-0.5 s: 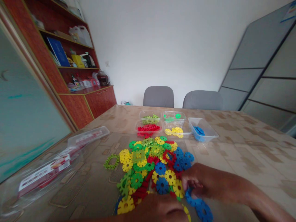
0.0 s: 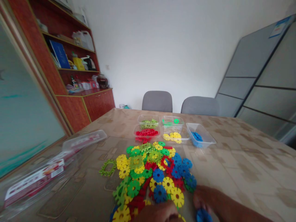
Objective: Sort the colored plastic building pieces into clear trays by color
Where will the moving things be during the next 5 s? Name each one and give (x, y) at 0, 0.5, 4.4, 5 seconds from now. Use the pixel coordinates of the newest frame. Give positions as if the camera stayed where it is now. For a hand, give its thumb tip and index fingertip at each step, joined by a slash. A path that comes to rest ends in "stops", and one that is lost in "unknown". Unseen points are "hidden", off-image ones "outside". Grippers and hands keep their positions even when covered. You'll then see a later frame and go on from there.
bunch of blue flower-shaped pieces: (203, 216) (193, 215) hidden hidden
right hand: outside/(199, 216) outside/(191, 218) (178, 171)/(170, 166) (159, 166)/(157, 160)

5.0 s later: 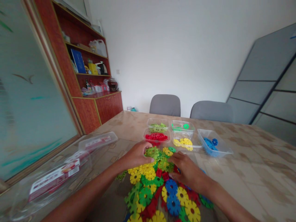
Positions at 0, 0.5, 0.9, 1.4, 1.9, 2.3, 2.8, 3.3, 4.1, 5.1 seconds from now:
bunch of light green plastic pieces: (152, 152) (151, 150) (147, 148) (146, 149) (142, 142) (144, 136) (154, 125) stops
left hand: (153, 160)/(153, 149) (153, 159)/(152, 147) (149, 156)/(149, 145) (146, 156)/(147, 143) (142, 148)/(143, 137) (145, 140)/(145, 132) (155, 117)/(154, 115) (139, 126)/(141, 124) (140, 131)/(143, 129) (139, 133)/(142, 131)
right hand: (170, 173)/(168, 166) (176, 158)/(171, 160) (170, 174)/(167, 167) (172, 165)/(168, 167) (151, 196)/(140, 194) (132, 212)/(132, 207) (137, 199)/(136, 194) (168, 128)/(166, 127) (161, 126)/(162, 123) (161, 128)/(161, 125)

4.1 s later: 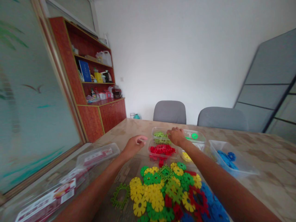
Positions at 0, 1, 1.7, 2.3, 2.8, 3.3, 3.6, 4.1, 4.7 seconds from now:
bunch of blue flower-shaped discs: hidden hidden outside outside outside outside outside outside (219, 205)
left hand: (145, 143)/(148, 140) (144, 145)/(146, 143) (145, 152)/(146, 154) (154, 198)/(162, 187) outside outside outside outside outside
right hand: (167, 136)/(168, 133) (167, 139)/(168, 135) (221, 197)/(211, 190) (221, 217)/(210, 200) outside/(208, 217) outside outside outside (219, 204)/(213, 197)

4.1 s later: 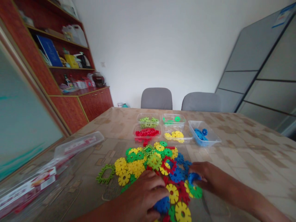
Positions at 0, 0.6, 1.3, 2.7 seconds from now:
bunch of blue flower-shaped discs: (194, 179) (189, 167) (168, 192) (202, 138)
left hand: (161, 219)/(172, 202) (160, 211)/(174, 194) (156, 202)/(169, 169) (145, 163)/(153, 154)
right hand: (194, 181)/(193, 184) (190, 167)/(187, 163) (173, 188)/(175, 183) (205, 135)/(205, 136)

